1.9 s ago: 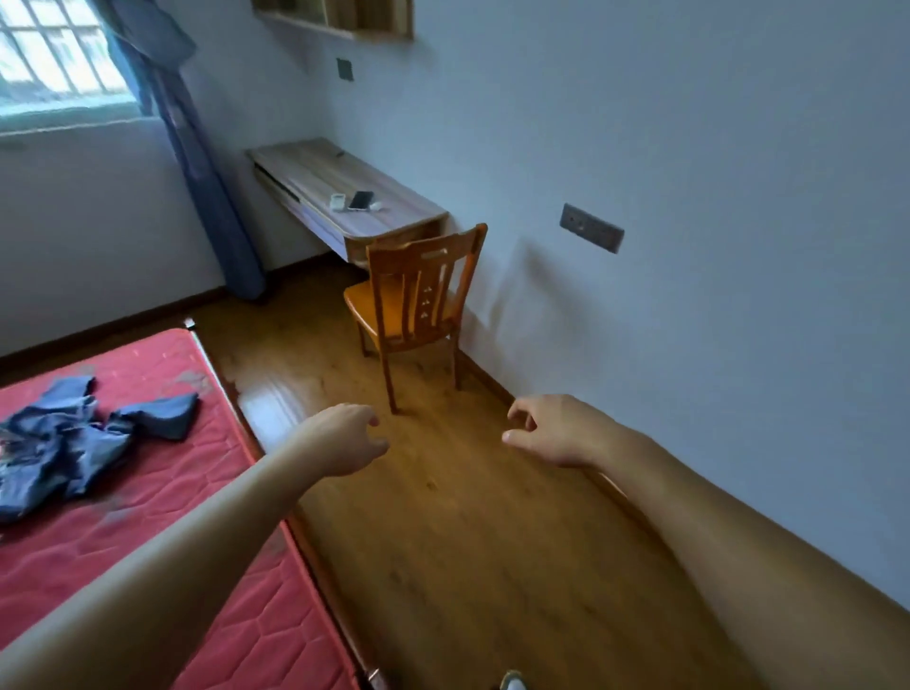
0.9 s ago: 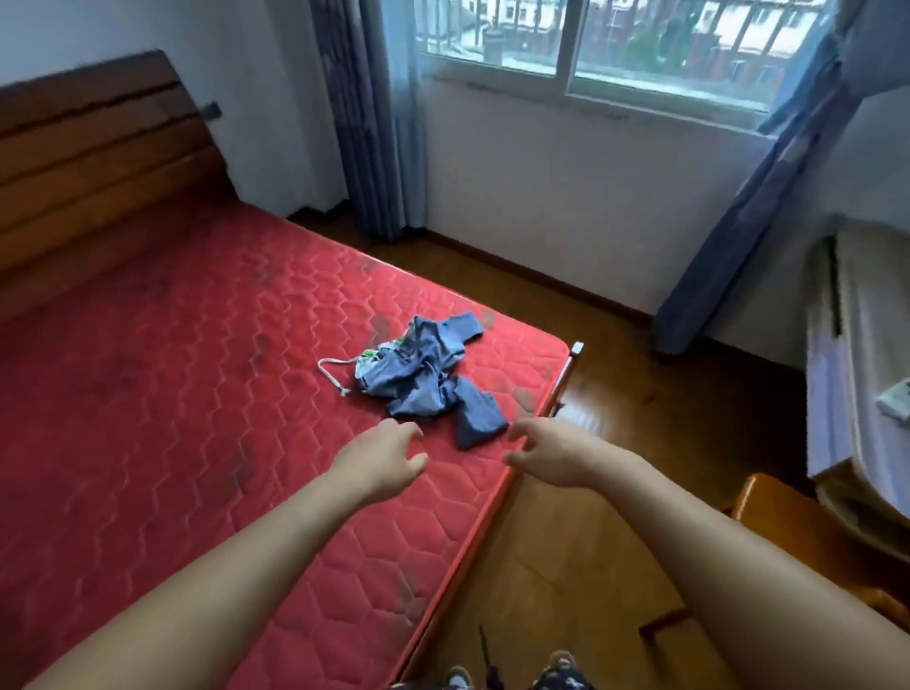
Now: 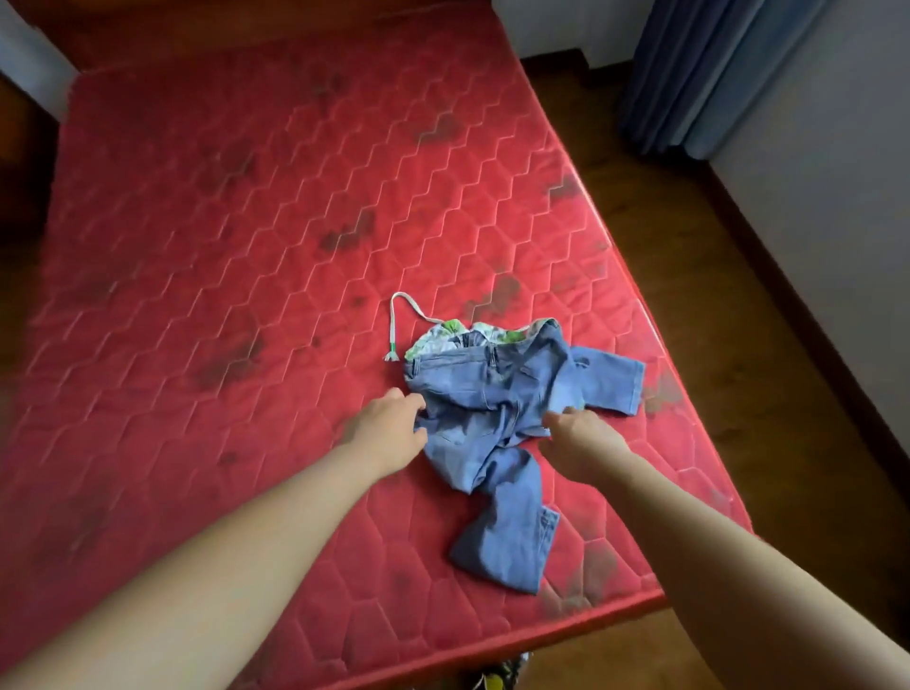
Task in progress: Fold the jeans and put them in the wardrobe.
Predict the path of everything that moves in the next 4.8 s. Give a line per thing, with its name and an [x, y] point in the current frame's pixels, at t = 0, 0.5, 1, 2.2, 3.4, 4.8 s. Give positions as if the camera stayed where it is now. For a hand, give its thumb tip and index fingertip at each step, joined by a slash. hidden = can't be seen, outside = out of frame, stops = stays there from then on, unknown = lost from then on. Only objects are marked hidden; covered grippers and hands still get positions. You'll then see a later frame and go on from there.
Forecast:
blue jeans with white drawstring: [498, 420] [498, 420] [516, 482] [463, 476] hidden hidden
left hand: [423, 429]/[422, 411] [441, 395]/[432, 359] [468, 501]/[459, 492] [315, 372]/[306, 367] unknown
right hand: [542, 441]/[552, 431] [498, 394]/[495, 339] [481, 450]/[491, 442] [477, 470]/[486, 465] unknown

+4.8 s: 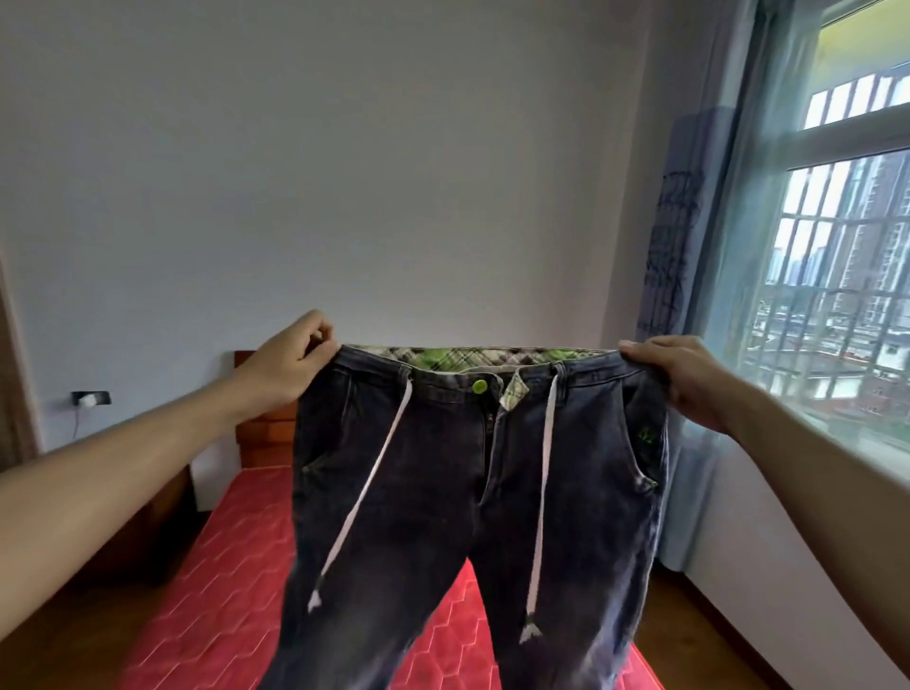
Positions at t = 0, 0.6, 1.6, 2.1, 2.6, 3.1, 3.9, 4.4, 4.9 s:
blue jeans with white drawstring: [469, 505] [468, 517] [433, 589] [389, 561] [416, 547] [440, 510] [496, 464] [574, 468] [612, 459]
left hand: [337, 343]/[333, 350] [328, 361]/[314, 376] [419, 440]/[429, 396] [377, 417]/[400, 381] [344, 411]/[368, 360] [436, 343]/[439, 332] [449, 317]/[455, 301] [568, 319]/[530, 284] [515, 335]/[516, 344]
right hand: [616, 352]/[630, 368] [592, 343]/[612, 370] [487, 451]/[494, 443] [489, 464]/[492, 456] [451, 421]/[454, 406] [505, 525]/[506, 512] [562, 442]/[562, 450] [582, 334]/[575, 334] [655, 350]/[628, 354]

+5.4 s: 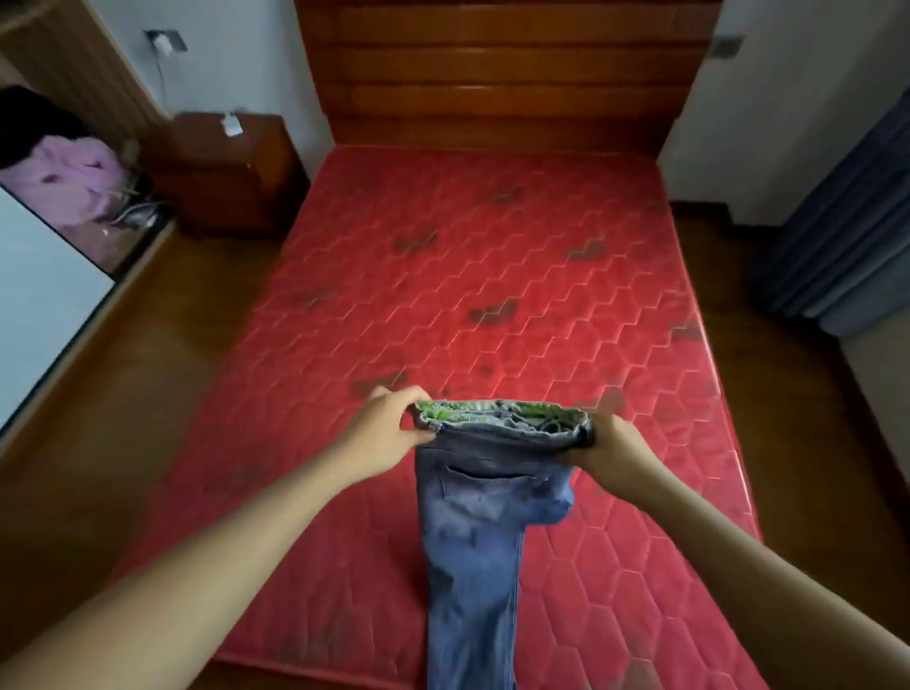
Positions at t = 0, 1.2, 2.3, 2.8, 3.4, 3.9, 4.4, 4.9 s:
blue jeans with white drawstring: [481, 519] [477, 500] [474, 527] [475, 500] [476, 470] [479, 526] [477, 480] [483, 539]
left hand: [432, 437]/[431, 413] [455, 629]/[448, 602] [454, 675]/[450, 674] [414, 639]/[446, 621] [447, 543]/[448, 539] [445, 610]/[448, 601] [450, 501]/[448, 496] [442, 638]/[440, 628]
right hand: [560, 468]/[556, 444] [492, 647]/[508, 611] outside [512, 659]/[487, 632] [488, 547]/[490, 543] [484, 622]/[483, 612] [484, 514]/[485, 520] [489, 649]/[495, 647]

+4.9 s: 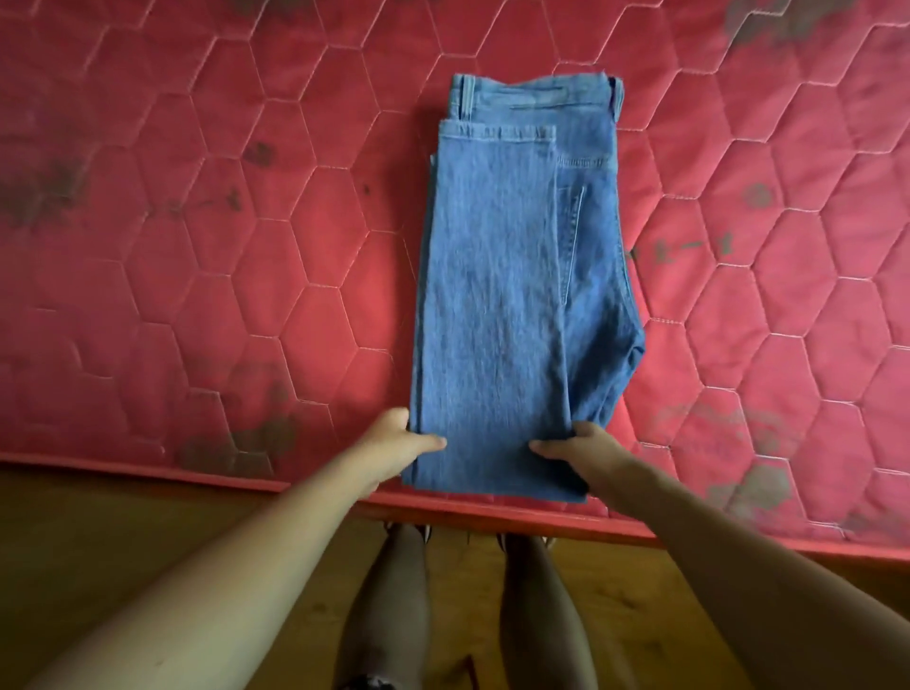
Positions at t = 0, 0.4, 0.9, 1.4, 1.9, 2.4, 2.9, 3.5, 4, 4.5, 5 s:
blue jeans with white drawstring: [515, 292] [518, 314] [524, 302] [524, 302] [524, 302] [524, 302] [530, 308] [530, 300] [530, 300] [528, 268] [527, 225]
left hand: [449, 440]/[445, 424] [457, 206]/[449, 199] [492, 142]/[502, 78] [499, 180]/[496, 113] [490, 324]/[486, 270] [478, 407]/[483, 355] [498, 377]/[499, 320] [502, 376]/[499, 320] [457, 431]/[444, 375] [399, 349]/[445, 343] [453, 256]/[446, 215]
right hand: [527, 451]/[535, 445] [527, 212]/[534, 229] [545, 156]/[565, 102] [537, 197]/[560, 141] [525, 340]/[548, 285] [594, 405]/[617, 387] [627, 355]/[635, 358] [528, 356]/[543, 307] [570, 456]/[582, 398] [668, 370]/[597, 354] [579, 248]/[592, 253]

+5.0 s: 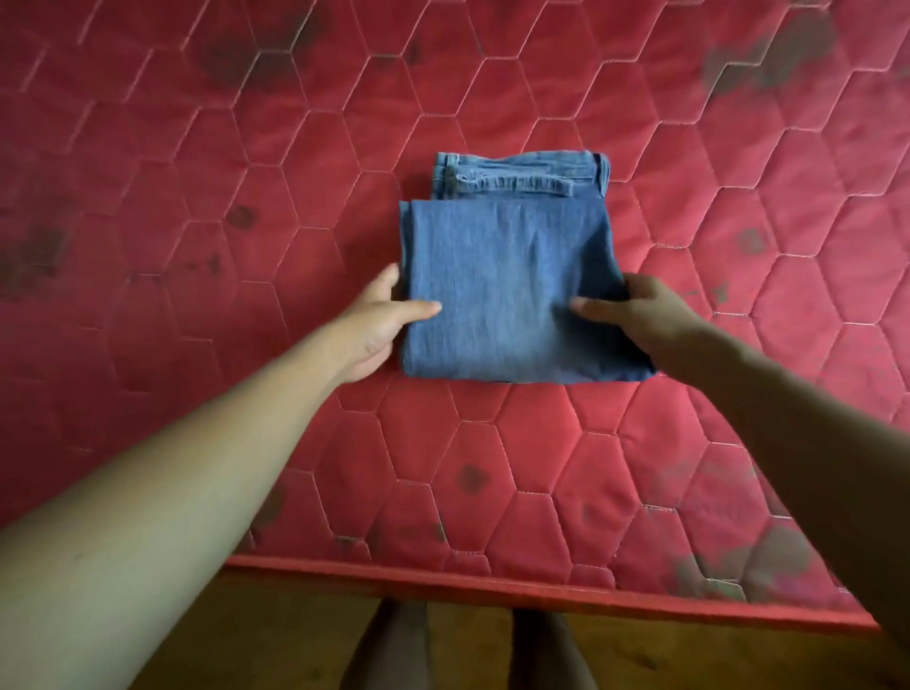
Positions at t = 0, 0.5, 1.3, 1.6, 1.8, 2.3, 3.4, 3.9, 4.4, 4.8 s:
blue jeans with white drawstring: [515, 277] [522, 311] [518, 320] [515, 336] [510, 458] [548, 86] [509, 282] [514, 284] [452, 280] hidden
left hand: [438, 316]/[431, 273] [437, 308]/[431, 298] [503, 250]/[504, 195] [497, 269]/[496, 217] [461, 391]/[457, 357] [439, 162]/[453, 99] [465, 291]/[453, 233] [443, 300]/[446, 246] [327, 319]/[327, 203] unknown
right hand: [568, 305]/[582, 307] [595, 363]/[596, 330] [514, 253]/[536, 199] [523, 277]/[543, 222] [530, 401]/[551, 350] [655, 145]/[640, 68] [494, 306]/[519, 244] [560, 288]/[601, 252] [550, 265]/[531, 175] unknown

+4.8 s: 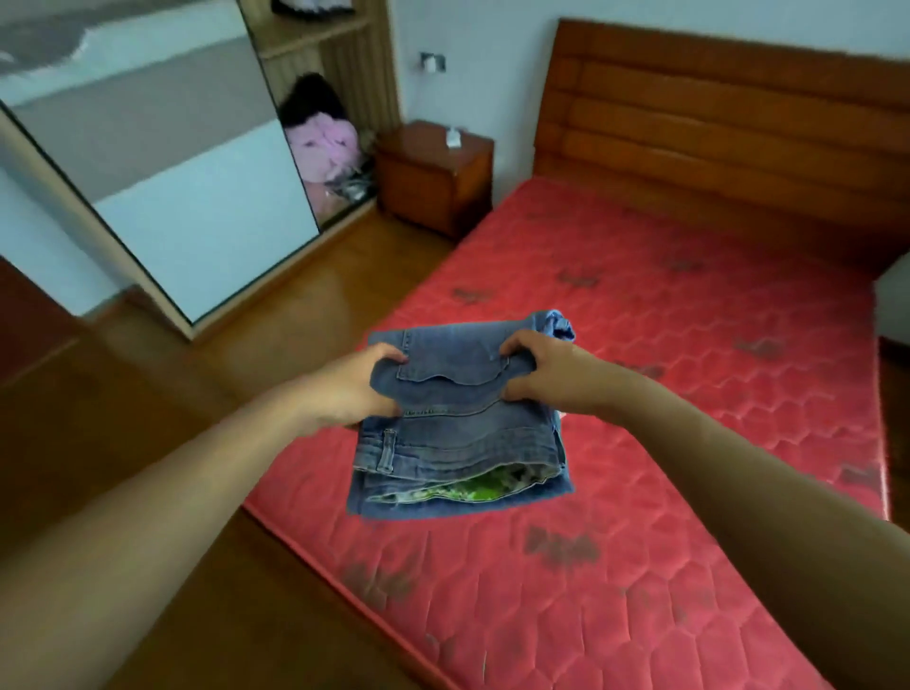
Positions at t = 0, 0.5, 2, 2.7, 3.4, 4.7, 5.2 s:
blue jeans with white drawstring: [459, 415] outside outside outside outside outside [214, 19]
left hand: [412, 417]/[410, 368] outside outside outside outside outside [203, 22]/[187, 15]
right hand: [505, 392]/[500, 356] outside/[9, 201] outside outside outside outside [209, 14]/[205, 14]

